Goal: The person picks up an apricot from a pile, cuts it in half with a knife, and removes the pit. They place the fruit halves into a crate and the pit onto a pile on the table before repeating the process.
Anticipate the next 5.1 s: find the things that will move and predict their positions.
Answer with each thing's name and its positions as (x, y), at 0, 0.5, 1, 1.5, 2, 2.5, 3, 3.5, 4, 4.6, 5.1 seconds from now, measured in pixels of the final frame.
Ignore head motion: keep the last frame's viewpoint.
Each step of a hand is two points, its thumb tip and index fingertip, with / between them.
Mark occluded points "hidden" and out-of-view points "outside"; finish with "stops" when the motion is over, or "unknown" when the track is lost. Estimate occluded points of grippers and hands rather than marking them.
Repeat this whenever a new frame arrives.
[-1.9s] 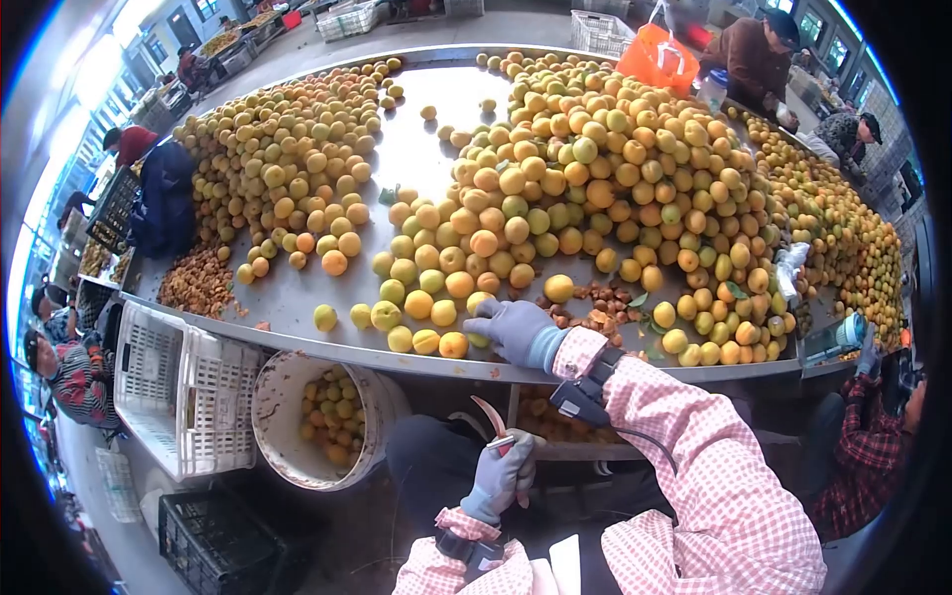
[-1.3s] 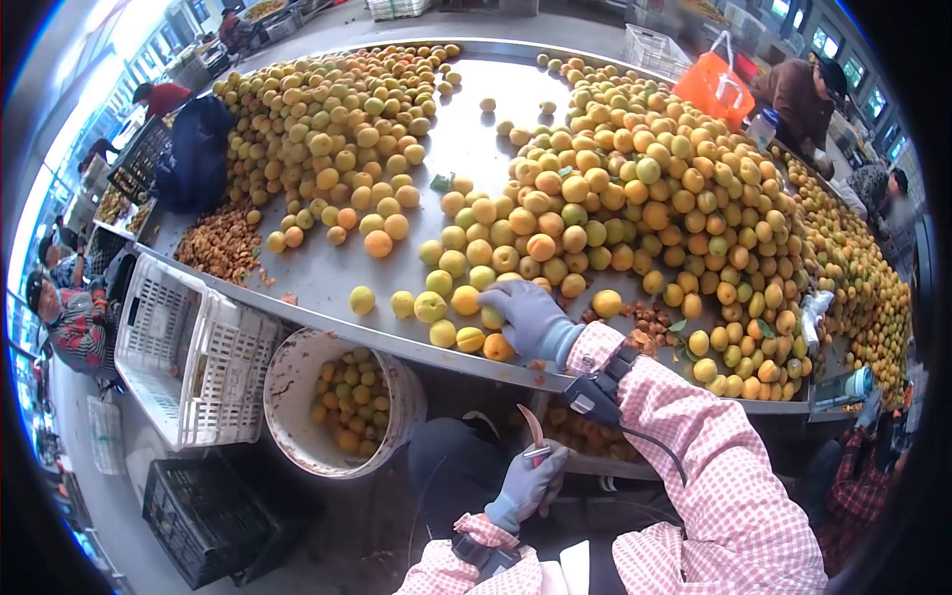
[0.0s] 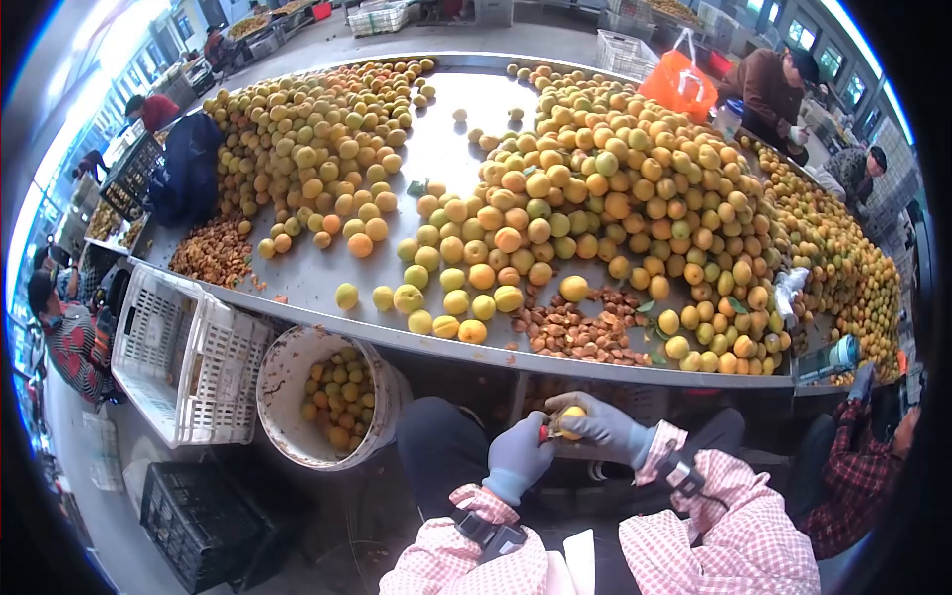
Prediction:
red-handled curved knife: (547, 433) (615, 455) (652, 473) (634, 487) (642, 473) (668, 473) (642, 495) (630, 492) (638, 470) (635, 465) (633, 462)
yellow-orange apricot: (571, 422) (652, 446) (677, 479) (667, 487) (664, 481) (715, 471) (714, 486) (698, 485) (685, 466) (679, 457) (672, 460)
left hand: (557, 432)/(548, 423) (624, 473)/(621, 465) (645, 482)/(649, 465) (627, 501)/(637, 471) (635, 496)/(630, 479) (665, 492)/(661, 474) (636, 507)/(645, 488) (623, 497)/(624, 486) (635, 488)/(627, 478) (629, 483)/(621, 473) (621, 480)/(616, 468)
right hand: (562, 421)/(553, 405) (639, 462)/(639, 426) (650, 495)/(660, 461) (643, 502)/(654, 469) (643, 496)/(643, 469) (692, 491)/(701, 453) (687, 510)/(698, 473) (673, 503)/(685, 467) (677, 473)/(669, 446) (673, 465)/(673, 437) (669, 465)/(662, 445)

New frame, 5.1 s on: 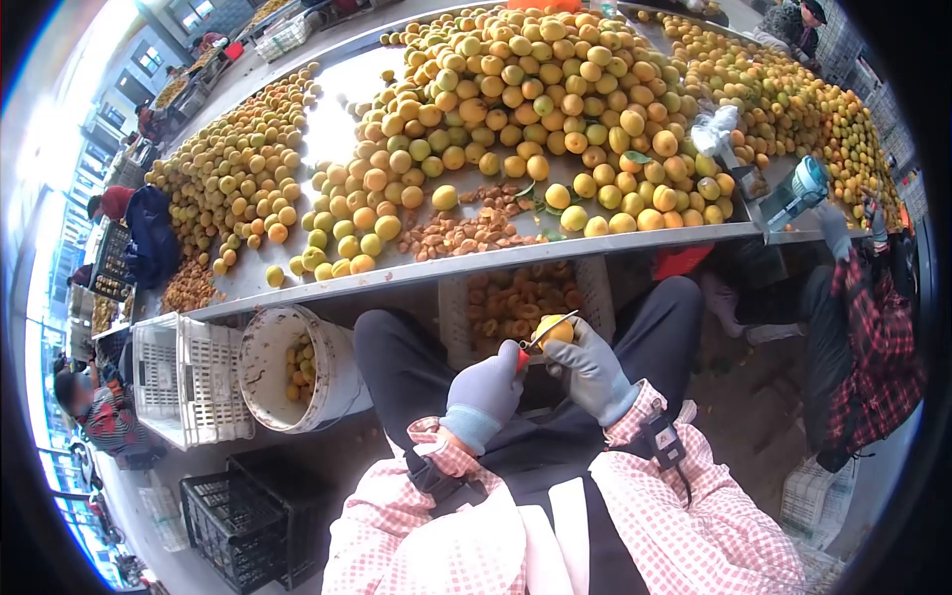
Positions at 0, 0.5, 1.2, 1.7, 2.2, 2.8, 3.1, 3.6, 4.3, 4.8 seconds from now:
red-handled curved knife: (530, 347) (526, 344) (506, 344) (546, 342) (555, 339) (520, 310) (542, 301) (525, 304) (501, 285) (503, 302)
yellow-orange apricot: (555, 332) (547, 326) (569, 319) (556, 366) (561, 357) (552, 342) (558, 329) (558, 326) (580, 319) (540, 397)
left hand: (521, 370)/(509, 357) (520, 373)/(510, 357) (516, 372)/(509, 359) (564, 390)/(548, 325) (574, 375)/(564, 312) (542, 324)/(556, 311) (568, 330)/(546, 291) (560, 324)/(562, 296) (524, 297)/(535, 294) (528, 327)/(554, 308)
right hand: (555, 339)/(550, 320) (564, 326)/(544, 319) (586, 311)/(564, 320) (559, 337)/(535, 344) (554, 339)/(542, 340) (564, 324)/(562, 320) (570, 304)/(564, 311) (573, 314)/(572, 316) (600, 276)/(568, 310) (543, 369)/(519, 385)

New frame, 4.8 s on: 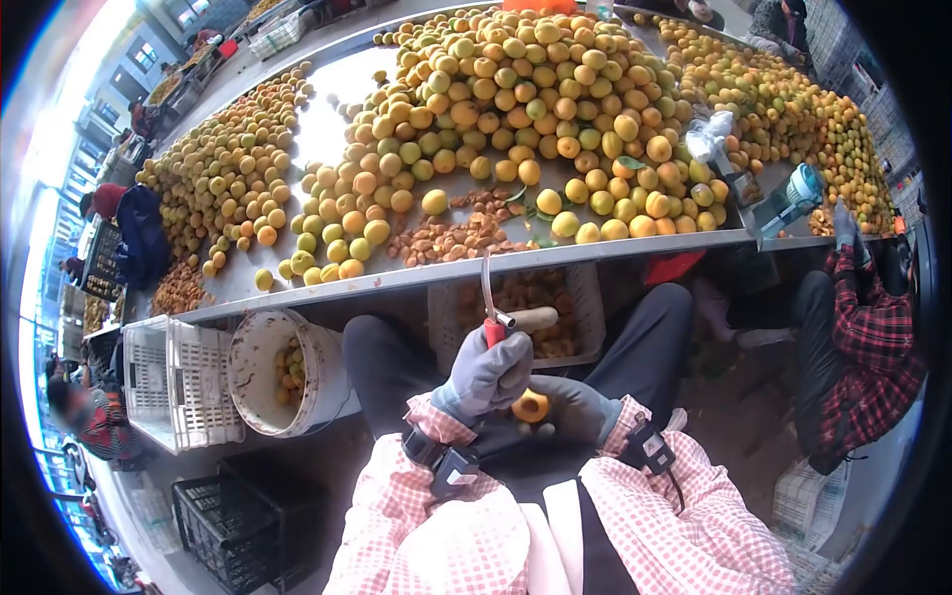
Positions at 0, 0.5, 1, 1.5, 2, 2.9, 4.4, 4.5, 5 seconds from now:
red-handled curved knife: (492, 312) (469, 333) (451, 327) (455, 339) (480, 332) (476, 334) (458, 334) (460, 338) (448, 304)
yellow-orange apricot: (530, 406) (539, 409) (530, 410) (538, 407) (526, 413) (530, 412) (528, 409) (530, 414) (524, 373)
left hand: (518, 338)/(544, 318) (513, 345)/(530, 324) (477, 325)/(500, 310) (492, 331)/(508, 325) (502, 335)/(527, 336) (493, 340)/(527, 343) (477, 333)/(504, 350) (476, 333)/(505, 350) (456, 290)/(482, 305)
right hand: (533, 378)/(509, 394) (522, 403)/(515, 397) (511, 429)/(509, 405) (514, 417)/(525, 390) (509, 426)/(509, 398) (515, 430)/(514, 398) (507, 429)/(515, 389) (510, 431)/(515, 392) (516, 388)/(511, 367)

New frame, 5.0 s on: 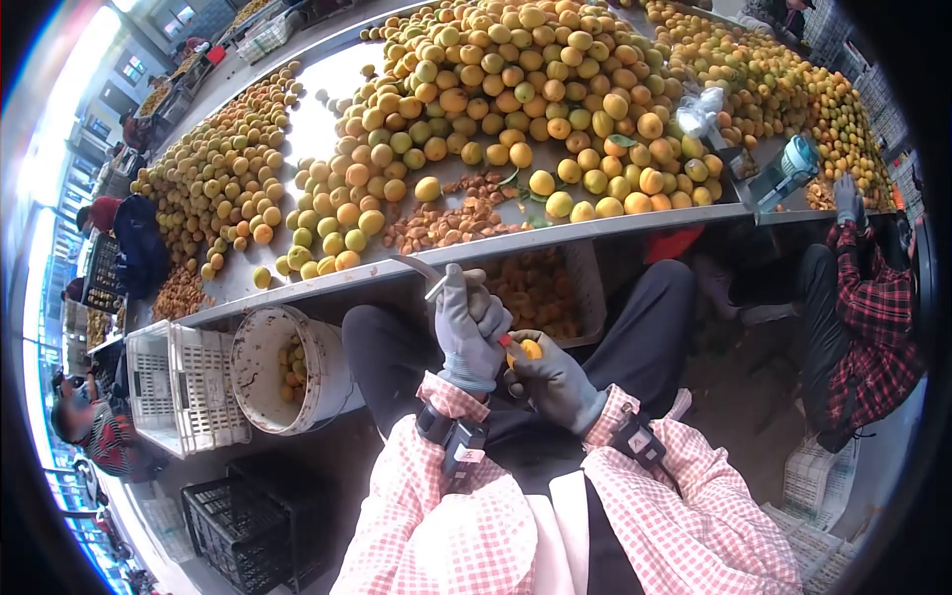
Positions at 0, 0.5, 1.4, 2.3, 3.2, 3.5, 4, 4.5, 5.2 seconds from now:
red-handled curved knife: (442, 286) (390, 303) (328, 292) (412, 283) (512, 297) (514, 345) (536, 343) (527, 347) (524, 356)
yellow-orange apricot: (524, 354) (490, 279) hidden hidden hidden hidden hidden hidden hidden
yellow-green apricot: (521, 155) (521, 155) (521, 155) (522, 155) (531, 304) (552, 310) (557, 336) (562, 347) (556, 354)
left hand: (450, 271)/(477, 284) (392, 295)/(419, 298) (330, 290)/(350, 286) (429, 281)/(444, 292) (506, 315)/(492, 300) (537, 355)/(525, 339) (541, 365)/(539, 357) (509, 354)/(513, 331) (502, 366)/(502, 340)
right hand: (516, 369)/(510, 348) (504, 267)/(490, 264) (466, 305)/(468, 304) (520, 163)/(526, 136) (511, 311)/(508, 285) (537, 320)/(538, 284) (545, 341)/(537, 311) (542, 360)/(547, 328) (545, 359)/(541, 348)

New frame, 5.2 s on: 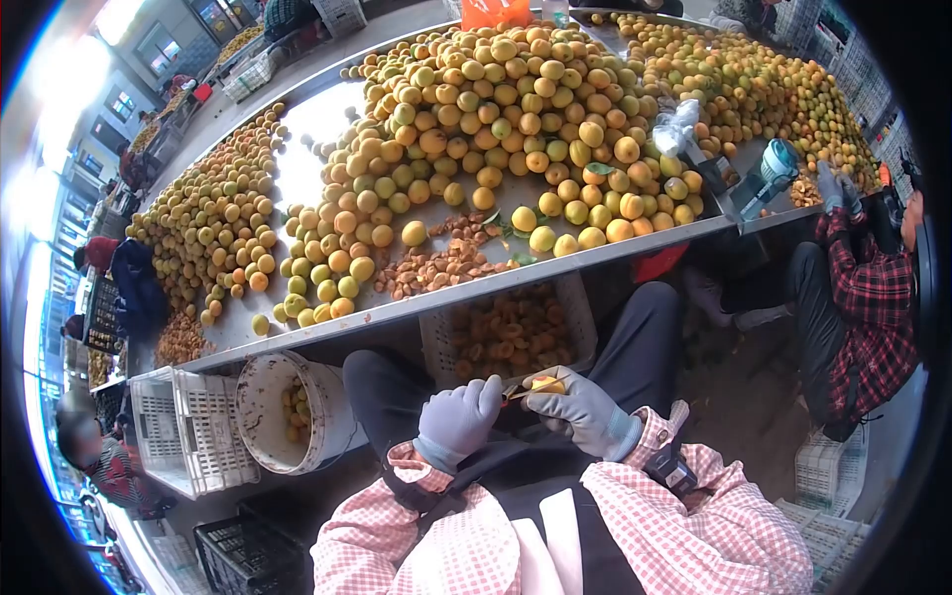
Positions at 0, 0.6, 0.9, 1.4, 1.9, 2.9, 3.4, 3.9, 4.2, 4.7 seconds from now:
red-handled curved knife: (515, 393) (516, 386) (472, 359) (512, 381) (528, 401) (538, 381) (515, 380) (500, 377) (508, 416) (512, 422)
yellow-green apricot: (546, 388) (550, 389) (549, 399) (564, 378) (548, 401) (558, 387) (536, 393) (563, 372) (563, 382) (552, 403)
left hand: (494, 403)/(493, 379) (495, 391)/(497, 368) (464, 370)/(458, 355) (519, 400)/(504, 372) (529, 416)/(516, 389) (535, 403)/(528, 372) (532, 418)/(514, 392) (511, 398)/(497, 365) (526, 425)/(517, 387) (515, 427)/(508, 398)
right hand: (532, 396)/(529, 385) (543, 386)/(527, 379) (541, 410)/(527, 386) (557, 405)/(544, 355) (529, 435)/(527, 385) (531, 402)/(548, 366) (523, 411)/(528, 374) (552, 396)/(555, 352) (548, 413)/(551, 365) (535, 434)/(540, 389)

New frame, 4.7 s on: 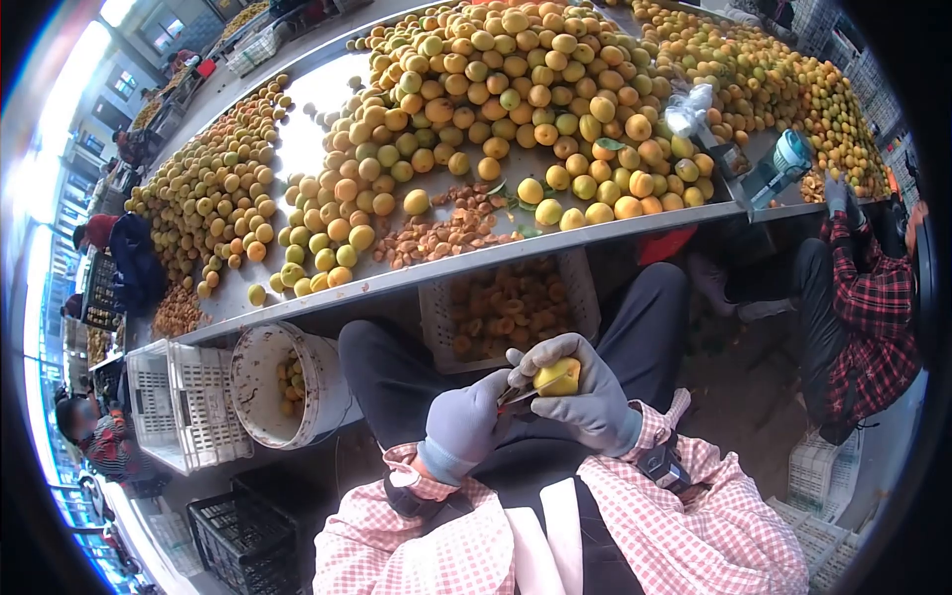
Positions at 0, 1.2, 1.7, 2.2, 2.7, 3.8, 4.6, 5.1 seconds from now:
red-handled curved knife: (512, 399) (517, 369) (508, 357) (512, 339) (502, 346) (491, 342) (533, 376) (531, 347)
yellow-green apricot: (558, 378) (549, 348) (537, 337) (527, 328) (514, 330) (542, 344) (541, 380) (541, 363)
left hand: (515, 405)/(509, 373) (529, 386)/(514, 367) (513, 372)/(500, 353) (518, 363)/(501, 347) (507, 365)/(491, 350) (527, 361)/(507, 335) (559, 391)/(556, 336) (569, 380)/(532, 306)
right hand: (537, 412)/(544, 363) (552, 363)/(535, 318) (526, 359)/(532, 314) (522, 341)/(523, 314) (513, 334)/(510, 321) (557, 319)/(534, 337) (557, 343)/(535, 354) (553, 322)/(542, 333)

